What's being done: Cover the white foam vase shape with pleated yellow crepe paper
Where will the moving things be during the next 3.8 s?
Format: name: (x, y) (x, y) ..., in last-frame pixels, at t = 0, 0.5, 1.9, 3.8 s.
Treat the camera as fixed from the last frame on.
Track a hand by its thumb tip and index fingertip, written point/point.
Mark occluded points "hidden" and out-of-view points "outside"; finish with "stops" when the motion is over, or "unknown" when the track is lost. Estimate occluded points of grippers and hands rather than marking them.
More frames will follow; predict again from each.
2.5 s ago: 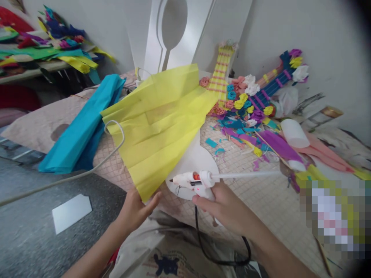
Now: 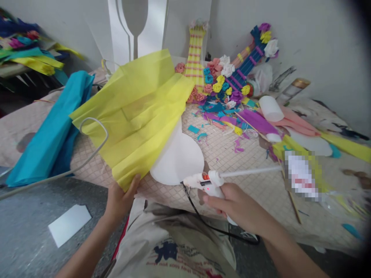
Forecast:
white hot glue gun: (208, 182) (227, 181) (247, 168) (258, 162)
left hand: (139, 177)/(136, 189) (140, 177)/(136, 190) (136, 177)/(133, 191) (126, 172)/(125, 179)
right hand: (206, 197)/(217, 209) (216, 193)/(228, 211) (226, 181)/(231, 199) (232, 176)/(230, 190)

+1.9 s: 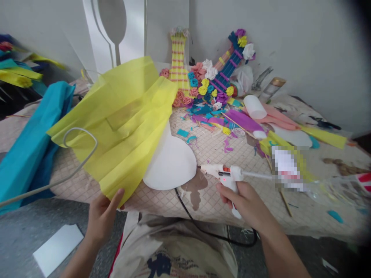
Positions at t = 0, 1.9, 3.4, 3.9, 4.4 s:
yellow crepe paper sheet: (116, 125) (117, 127) (124, 122) (139, 108) (153, 121)
white hot glue gun: (226, 175) (235, 168) (263, 149) (270, 159) (271, 165)
left hand: (124, 191)/(122, 205) (113, 186)/(113, 193) (113, 131)/(114, 132) (167, 122)/(167, 132) (215, 138)/(214, 131)
right hand: (216, 184)/(223, 201) (221, 179)/(222, 192) (239, 153)/(235, 153) (248, 156)/(246, 168) (288, 151)/(282, 148)

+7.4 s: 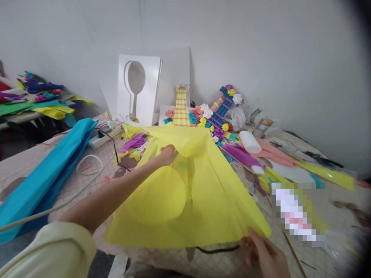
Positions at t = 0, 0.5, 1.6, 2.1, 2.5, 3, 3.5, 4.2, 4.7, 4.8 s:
thin wooden stick: (293, 251) (293, 251) (293, 251) (292, 232) (224, 181) (178, 147) (180, 148) (178, 164) (180, 166) (182, 168)
left hand: (179, 150)/(178, 151) (180, 152)/(182, 145) (165, 180)/(167, 164) stops

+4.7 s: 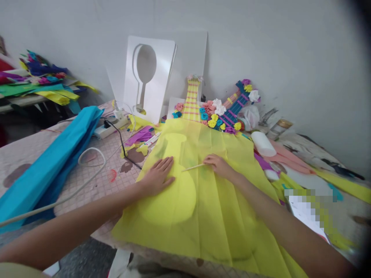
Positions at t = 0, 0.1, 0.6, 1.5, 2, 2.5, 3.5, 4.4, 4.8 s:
thin wooden stick: (194, 167) (196, 169) (204, 179) (204, 187) (197, 200) (197, 205) (189, 214) (166, 204) (171, 211)
right hand: (209, 164)/(201, 166) (212, 165)/(203, 168) (218, 172)/(209, 175) (220, 180)/(211, 184) (211, 185)/(205, 192) (208, 189)/(202, 196) (206, 197)/(199, 204) (184, 194)/(177, 201) (190, 196)/(182, 204)

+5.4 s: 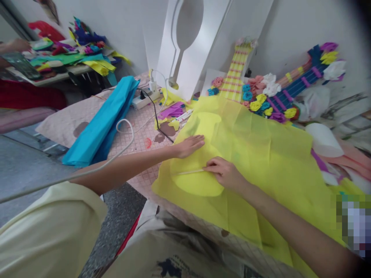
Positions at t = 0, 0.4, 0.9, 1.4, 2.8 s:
thin wooden stick: (190, 172) (192, 162) (188, 170) (199, 184) (222, 140)
left hand: (205, 142)/(204, 138) (201, 134)/(203, 137) (203, 138)/(203, 137) (205, 158)/(205, 142) (204, 161)/(208, 143)
right hand: (211, 167)/(201, 170) (212, 166)/(201, 167) (209, 170)/(200, 172) (221, 178)/(212, 183) (232, 147)/(229, 149)

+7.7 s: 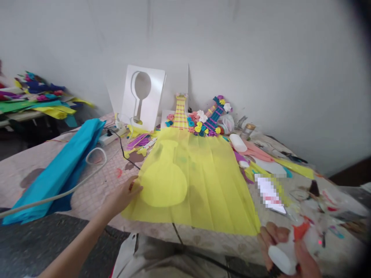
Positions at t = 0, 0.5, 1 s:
yellow crepe paper sheet: (188, 181) (193, 181) (173, 136)
white foam vase shape: (163, 178) (167, 172) (166, 135)
left hand: (142, 185)/(140, 179) (154, 179)/(156, 175) (165, 173)/(162, 166)

